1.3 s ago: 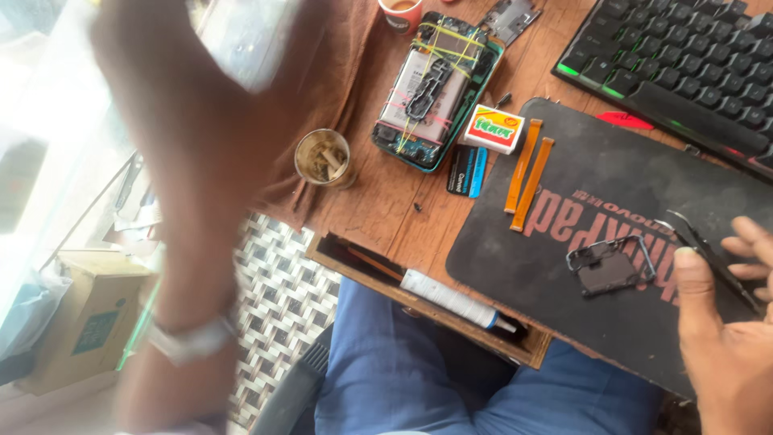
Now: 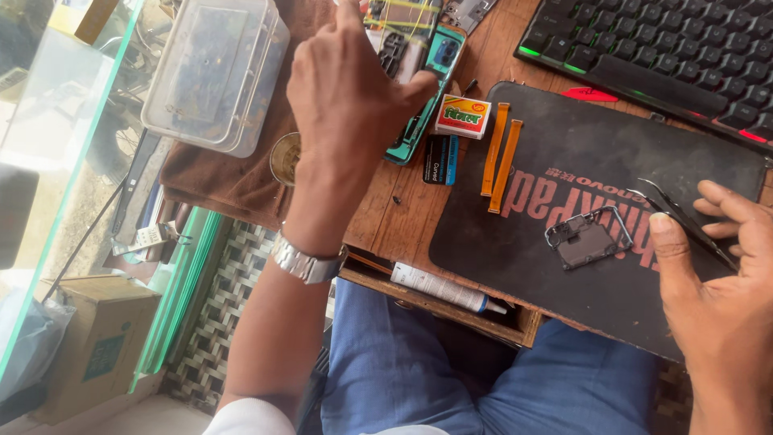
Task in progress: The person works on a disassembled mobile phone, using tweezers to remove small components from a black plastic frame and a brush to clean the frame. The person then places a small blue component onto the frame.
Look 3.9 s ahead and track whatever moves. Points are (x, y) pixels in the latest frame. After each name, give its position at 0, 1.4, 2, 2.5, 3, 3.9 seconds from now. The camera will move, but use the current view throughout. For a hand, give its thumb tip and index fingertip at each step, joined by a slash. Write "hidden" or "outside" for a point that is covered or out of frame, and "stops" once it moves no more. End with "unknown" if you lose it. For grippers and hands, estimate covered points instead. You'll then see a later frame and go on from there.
disassembled phone body with rubber bands: (399, 51) (361, 75) (352, 80) (368, 94) (350, 90) (334, 86)
small blue component: hidden hidden hidden (535, 155) (546, 180) (536, 178)
left hand: (422, 75)/(347, 4) (383, 87)/(311, 36) (384, 81)/(316, 70) (367, 119)/(330, 83) (351, 112)/(319, 68) (330, 107)/(294, 78)
right hand: (657, 226)/(705, 199) (443, 80)/(438, 54) (415, 76)/(421, 65) (551, 151)/(547, 138) (563, 167)/(561, 152) (628, 210)/(625, 199)

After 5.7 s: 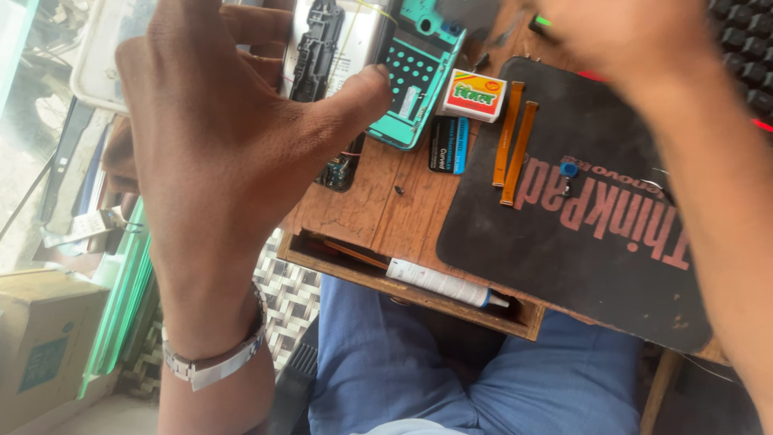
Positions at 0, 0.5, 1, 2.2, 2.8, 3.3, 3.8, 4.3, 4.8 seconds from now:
disassembled phone body with rubber bands: (336, 60) (338, 61) (402, 60) (419, 51) (423, 61) (419, 87) stops
small blue component: (569, 169) (569, 169) (569, 169) (569, 169) (569, 169) (568, 179) (591, 234) (591, 234) (589, 228)
left hand: (363, 86)/(274, 16) (354, 99)/(275, 19) (430, 78)/(355, 48) (441, 61)/outside (439, 77)/(405, 19) (549, 210)/(556, 162) (585, 237)/(571, 222) (583, 251)/(603, 222) (576, 270)/(592, 233)

